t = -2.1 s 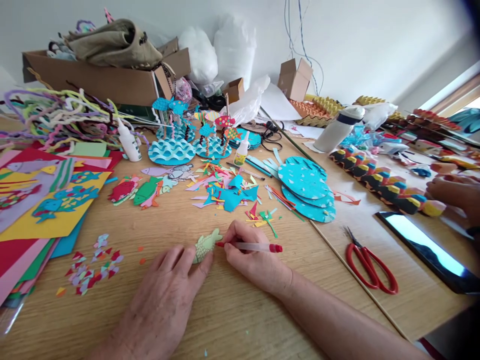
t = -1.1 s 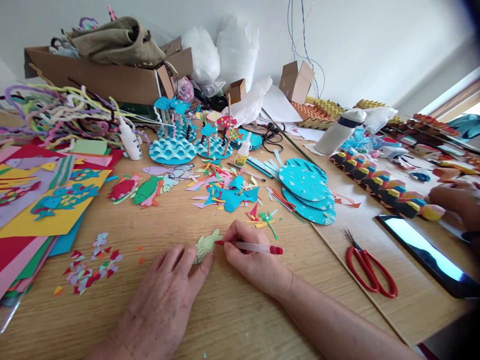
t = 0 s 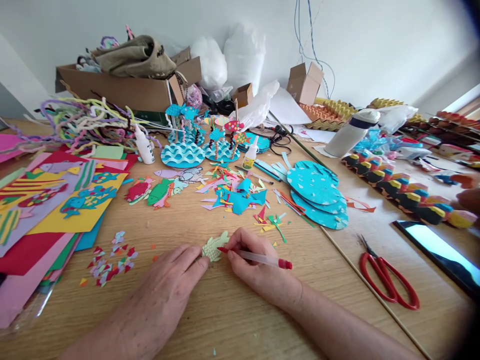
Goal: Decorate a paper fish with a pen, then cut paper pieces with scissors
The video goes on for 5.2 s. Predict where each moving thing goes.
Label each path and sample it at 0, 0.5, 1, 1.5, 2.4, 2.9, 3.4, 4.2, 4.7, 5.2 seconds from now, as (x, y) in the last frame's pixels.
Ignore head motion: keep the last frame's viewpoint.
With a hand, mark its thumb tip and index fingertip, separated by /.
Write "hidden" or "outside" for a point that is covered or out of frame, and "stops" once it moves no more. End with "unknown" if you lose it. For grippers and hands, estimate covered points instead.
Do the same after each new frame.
left hand: (177, 271)/(208, 266) (178, 274)/(208, 264) (180, 279)/(209, 264) stops

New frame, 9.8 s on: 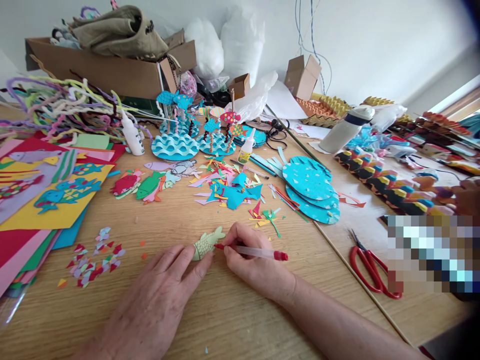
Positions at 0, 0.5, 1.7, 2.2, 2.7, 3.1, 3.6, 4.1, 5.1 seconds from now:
right hand: (231, 249)/(228, 251) (229, 249)/(227, 251) (225, 248)/(224, 250) (222, 247)/(219, 249) (223, 248)/(219, 249) (225, 247)/(221, 250) (223, 244)/(219, 247) (225, 247)/(222, 248) (226, 249)/(223, 252)

